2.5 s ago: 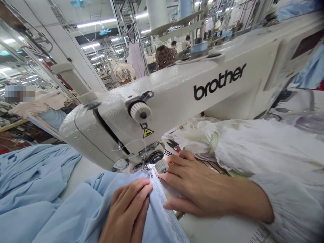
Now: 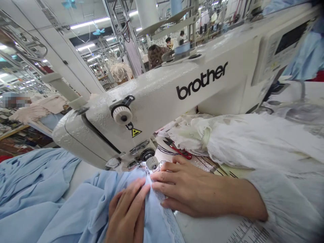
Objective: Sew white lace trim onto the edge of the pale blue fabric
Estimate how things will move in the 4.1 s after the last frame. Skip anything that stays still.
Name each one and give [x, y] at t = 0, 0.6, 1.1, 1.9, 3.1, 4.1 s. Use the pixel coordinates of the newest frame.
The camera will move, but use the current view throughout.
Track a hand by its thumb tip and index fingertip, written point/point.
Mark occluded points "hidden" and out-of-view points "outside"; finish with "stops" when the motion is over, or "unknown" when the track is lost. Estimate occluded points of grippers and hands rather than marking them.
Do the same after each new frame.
left hand: [138, 203]/[148, 185] [142, 204]/[150, 186] [141, 212]/[151, 195] [148, 220]/[155, 203] [148, 221]/[156, 206] [145, 209]/[153, 198]
right hand: [161, 204]/[158, 191] [162, 201]/[162, 192] [162, 201]/[169, 197] [168, 206]/[173, 207] [166, 210]/[172, 207] [164, 208]/[167, 202]

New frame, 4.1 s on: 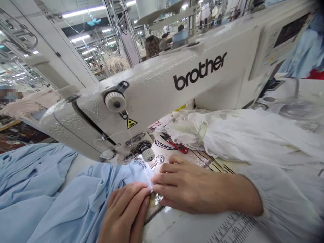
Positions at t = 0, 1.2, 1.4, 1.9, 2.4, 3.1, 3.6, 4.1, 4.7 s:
pale blue fabric with white lace edge: [86, 197] [83, 198] [81, 197] [79, 196] [80, 195] [76, 198] [79, 194] [76, 193] [56, 213]
left hand: [140, 202]/[149, 191] [141, 199]/[150, 188] [140, 196]/[149, 185] [138, 190]/[147, 179] [139, 185]/[145, 178] [139, 185]/[146, 178] [138, 188]/[147, 179] [136, 180]/[145, 172] [136, 176]/[143, 169]
right hand: [159, 200]/[163, 195] [157, 199]/[159, 186] [157, 196]/[157, 184] [157, 195]/[156, 181] [153, 185]/[158, 180] [152, 178]/[157, 181] [157, 179]/[160, 180] [152, 174]/[156, 173] [158, 172]/[157, 174]

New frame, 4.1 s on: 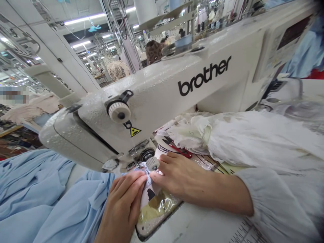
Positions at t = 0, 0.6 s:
pale blue fabric with white lace edge: [77, 204] [56, 226]

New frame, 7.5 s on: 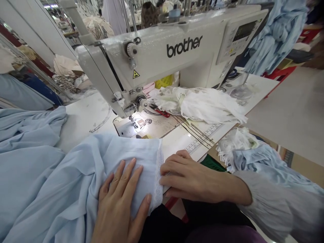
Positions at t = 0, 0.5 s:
left hand: [145, 194]/[142, 169] [153, 192]/[142, 167]
right hand: [167, 194]/[164, 185] [165, 196]/[156, 184]

